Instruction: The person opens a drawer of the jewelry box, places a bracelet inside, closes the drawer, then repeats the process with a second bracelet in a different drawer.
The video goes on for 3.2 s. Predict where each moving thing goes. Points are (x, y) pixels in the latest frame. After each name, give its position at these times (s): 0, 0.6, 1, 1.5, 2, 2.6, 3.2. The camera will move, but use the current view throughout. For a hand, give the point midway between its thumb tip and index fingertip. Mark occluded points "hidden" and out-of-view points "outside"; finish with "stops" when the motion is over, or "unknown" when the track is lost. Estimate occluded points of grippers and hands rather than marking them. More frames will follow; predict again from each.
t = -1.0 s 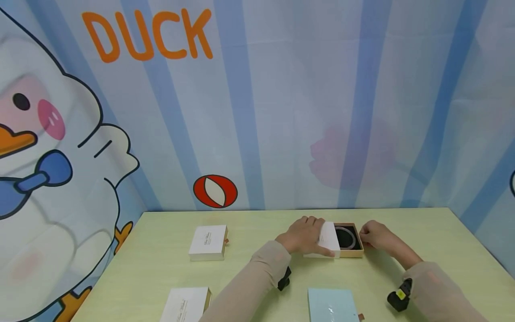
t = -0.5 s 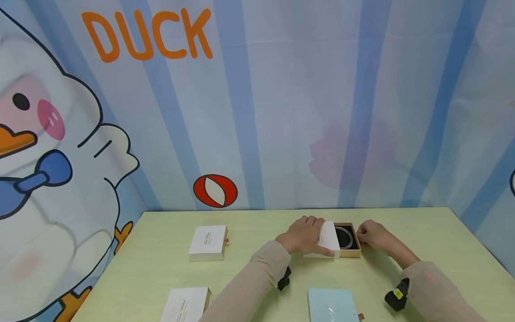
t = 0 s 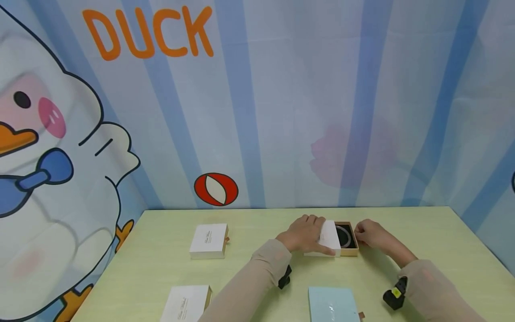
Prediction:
right hand: (349, 230) (345, 231) (343, 230) (339, 229) (335, 230) stops

